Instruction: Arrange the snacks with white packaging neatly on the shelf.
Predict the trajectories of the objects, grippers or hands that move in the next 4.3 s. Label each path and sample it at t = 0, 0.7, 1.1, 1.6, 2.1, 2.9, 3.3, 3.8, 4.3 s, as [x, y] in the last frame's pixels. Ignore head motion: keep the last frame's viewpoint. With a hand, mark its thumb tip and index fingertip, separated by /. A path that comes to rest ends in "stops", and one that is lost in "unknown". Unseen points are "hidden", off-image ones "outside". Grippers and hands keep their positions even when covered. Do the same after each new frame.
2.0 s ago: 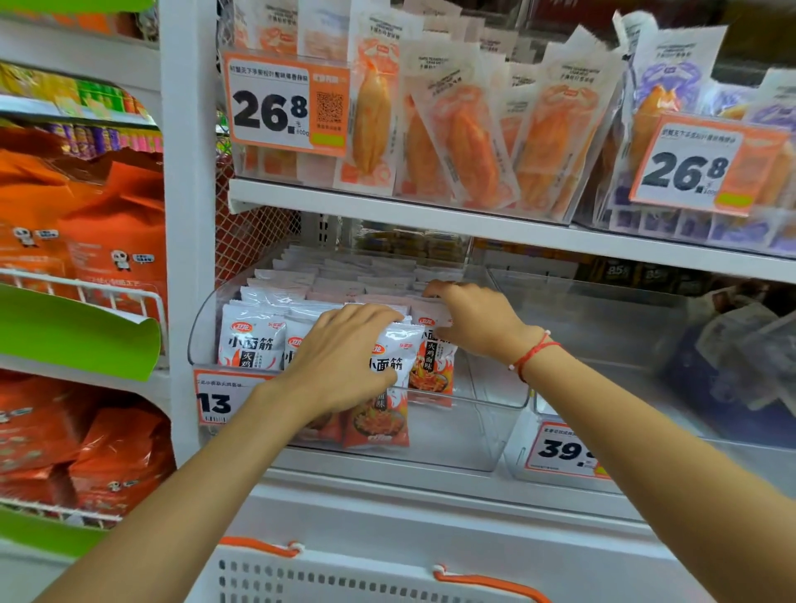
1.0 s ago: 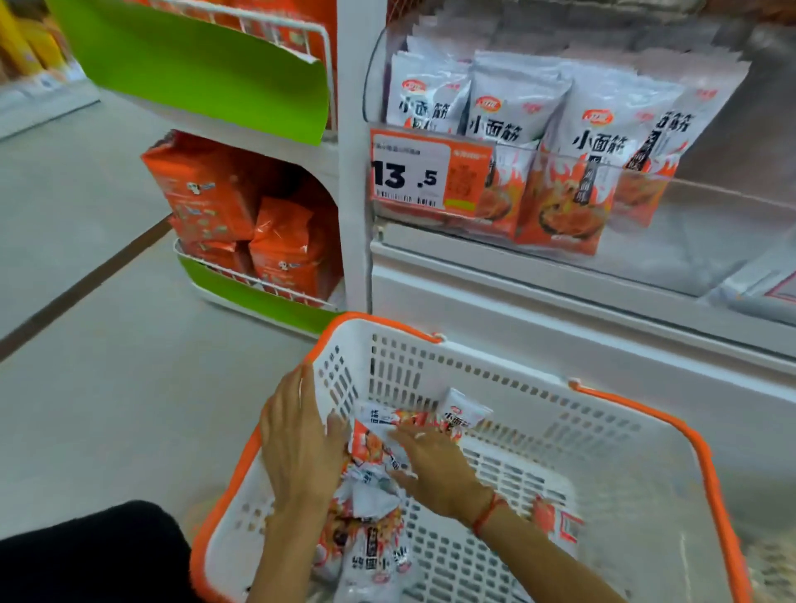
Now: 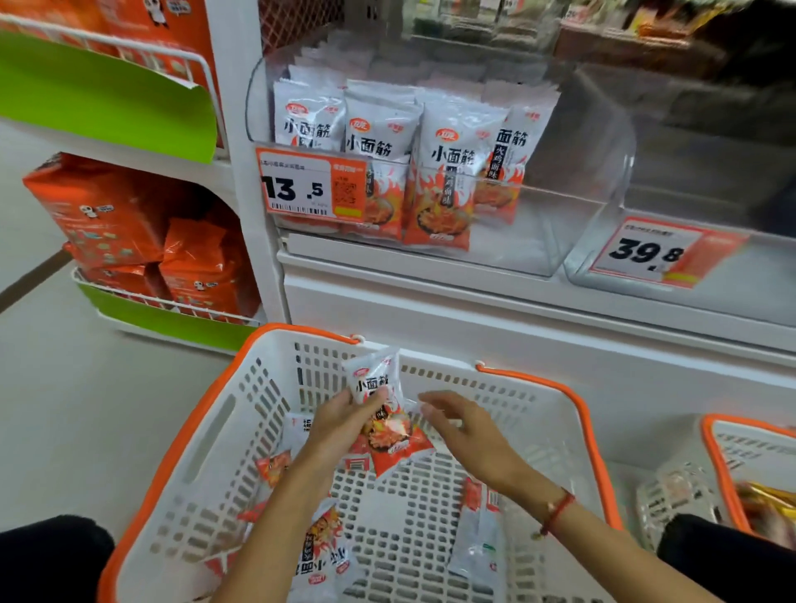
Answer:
white and orange snack packet: [381, 404] [408, 447] [368, 451] [380, 421] [394, 375] [554, 177] [622, 38] [504, 137] [510, 163]
white and orange snack packet: [479, 532] [479, 532] [478, 541] [409, 403] [417, 377] [584, 160] [613, 55] [506, 140] [508, 172]
left hand: [391, 390]/[390, 388] [404, 432]/[402, 421] [365, 428]/[365, 424] [373, 403]/[386, 403] [391, 339]/[407, 344] [626, 114]/[586, 105] [483, 152]/[488, 80] [454, 141]/[454, 76] [460, 145]/[467, 80]
right hand: [424, 409]/[411, 403] [421, 470]/[418, 467] [509, 551]/[478, 525] [400, 416]/[413, 398] [414, 383]/[424, 356] [547, 214]/[572, 108] [601, 98]/[635, 23] [500, 156]/[531, 66] [504, 161]/[521, 112]

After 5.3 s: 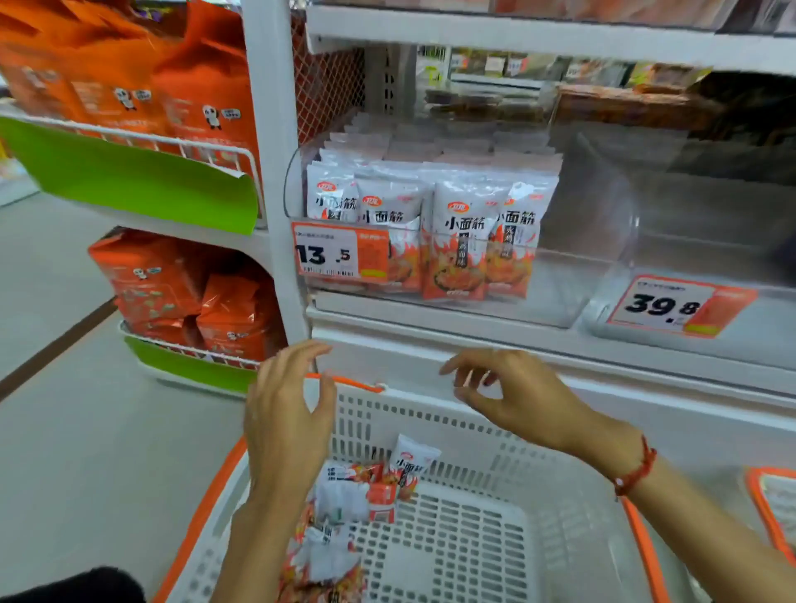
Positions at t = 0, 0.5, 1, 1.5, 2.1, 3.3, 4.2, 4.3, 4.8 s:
white and orange snack packet: [354, 501] [348, 499] [344, 465] [280, 458] [419, 495] [509, 403] [568, 168] [557, 185] [543, 222]
white and orange snack packet: [328, 553] [328, 553] [323, 558] [317, 563] [475, 493] [498, 400] [534, 201] [526, 216] [519, 254]
left hand: [328, 375]/[327, 344] [287, 504]/[235, 460] [342, 443]/[348, 470] [283, 437]/[280, 422] [430, 462]/[411, 461] [504, 374]/[505, 355] [536, 190]/[510, 173] [531, 203]/[507, 170] [506, 204]/[489, 164]
right hand: [453, 387]/[439, 371] [378, 511]/[373, 471] [365, 480]/[365, 470] [333, 576]/[322, 536] [494, 458]/[493, 472] [505, 336]/[509, 300] [526, 219]/[530, 160] [522, 231]/[522, 175] [530, 223]/[519, 187]

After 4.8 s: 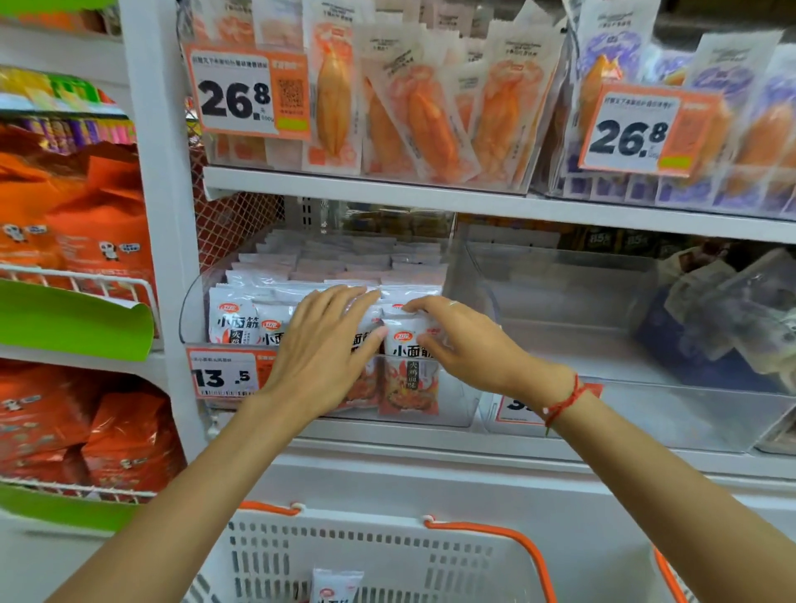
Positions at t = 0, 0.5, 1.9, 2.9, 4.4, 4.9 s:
white and orange snack packet: [335, 588] [335, 588] outside [228, 583] [225, 280] [210, 284]
white and orange snack packet: outside outside outside outside [213, 293] [200, 300]
left hand: [388, 326]/[377, 287] [356, 333]/[369, 289] outside/[153, 575] [238, 571]/[235, 562] [245, 313]/[221, 267] [197, 283]/[195, 212]
right hand: [418, 336]/[406, 304] [409, 344]/[401, 290] outside outside [205, 278]/[232, 241] [187, 305]/[218, 270]

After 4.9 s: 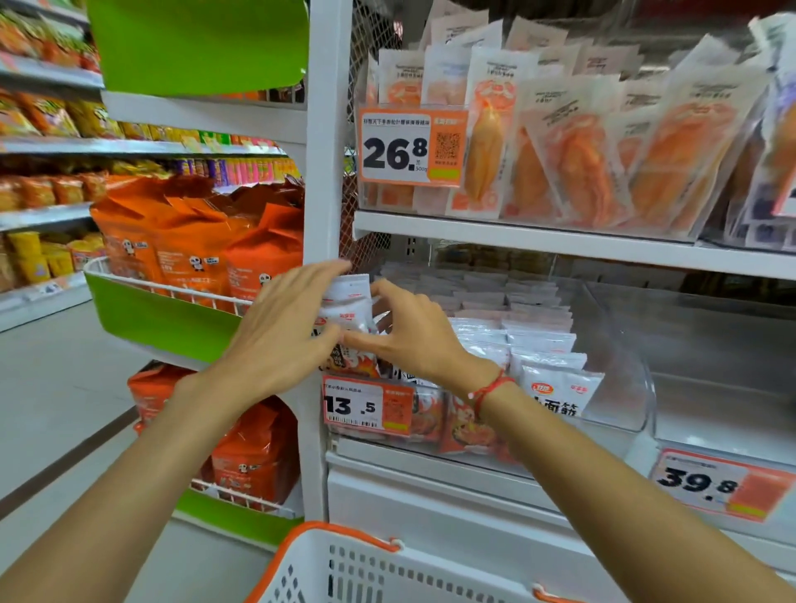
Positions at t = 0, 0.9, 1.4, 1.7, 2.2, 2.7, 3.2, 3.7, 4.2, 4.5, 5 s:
white and orange snack packet: [348, 318] [350, 320] [384, 301] [391, 304] [391, 306] [386, 301] [364, 319] [374, 310] [373, 317] [365, 338] [365, 326]
white and orange snack packet: [347, 336] [341, 337] [344, 330] [350, 338] [354, 336] [370, 339] [362, 370] stops
left hand: [342, 318]/[346, 253] [338, 335]/[348, 271] [324, 302]/[352, 264] [338, 313]/[357, 301] [360, 287]/[367, 288] [358, 309]/[357, 267] [371, 362]/[359, 327] [363, 365]/[370, 309] [348, 357]/[349, 327] [347, 359]/[348, 329] [391, 318]/[381, 280]
right hand: [333, 338]/[356, 306] [383, 333]/[385, 326] [400, 279]/[407, 280] [408, 284]/[413, 289] [401, 280]/[406, 282] [404, 287]/[400, 275] [379, 303]/[364, 295] [380, 310]/[386, 305] [382, 318]/[380, 323] [367, 336]/[357, 334] [425, 331]/[417, 321]

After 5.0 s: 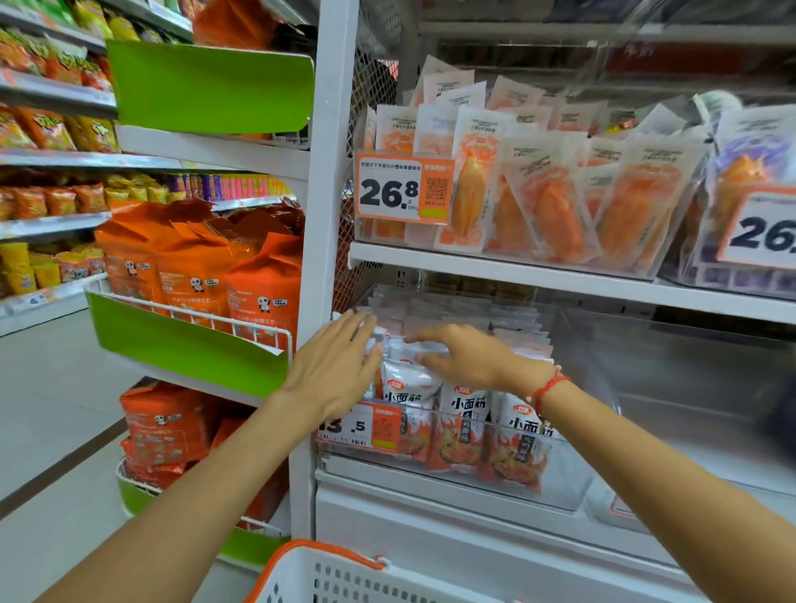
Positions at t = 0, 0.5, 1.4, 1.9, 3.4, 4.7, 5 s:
white and orange snack packet: [357, 347] [357, 336] [465, 309] [418, 358] hidden hidden hidden
left hand: [382, 341]/[373, 305] [331, 398]/[340, 357] [406, 379]/[412, 355] [388, 375]/[397, 369] outside outside outside
right hand: [414, 354]/[406, 343] [375, 346]/[393, 350] [487, 318]/[480, 293] [415, 338]/[415, 323] outside outside outside

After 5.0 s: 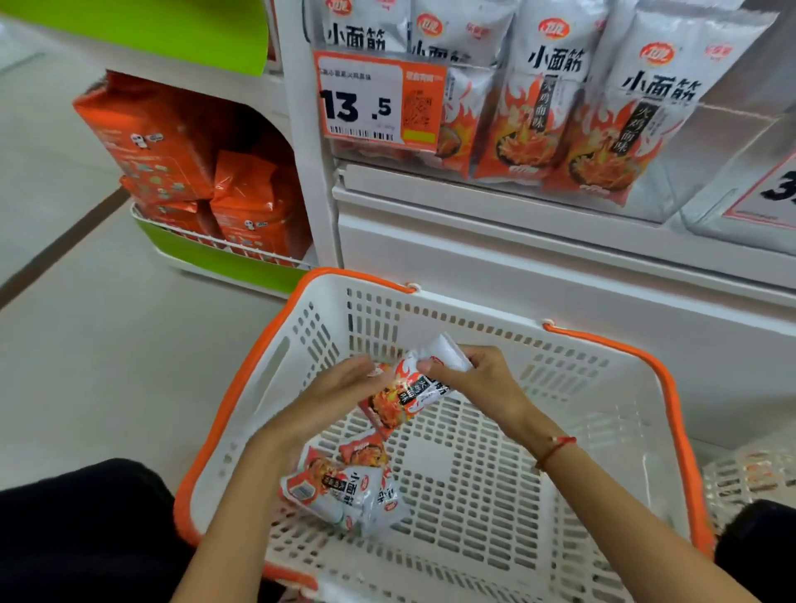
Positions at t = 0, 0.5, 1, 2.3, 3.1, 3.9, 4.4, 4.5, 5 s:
white and orange snack packet: [413, 385] [345, 341] [407, 310] outside outside outside outside outside outside
white and orange snack packet: [377, 479] [373, 474] [483, 411] outside [549, 78] stops
left hand: [396, 379]/[392, 364] [348, 350]/[338, 375] [406, 324]/[410, 313] outside outside outside outside outside [444, 16]/outside
right hand: [418, 366]/[431, 380] [382, 471]/[394, 474] [480, 397]/[467, 388] [553, 23]/outside [562, 15]/outside outside outside outside outside

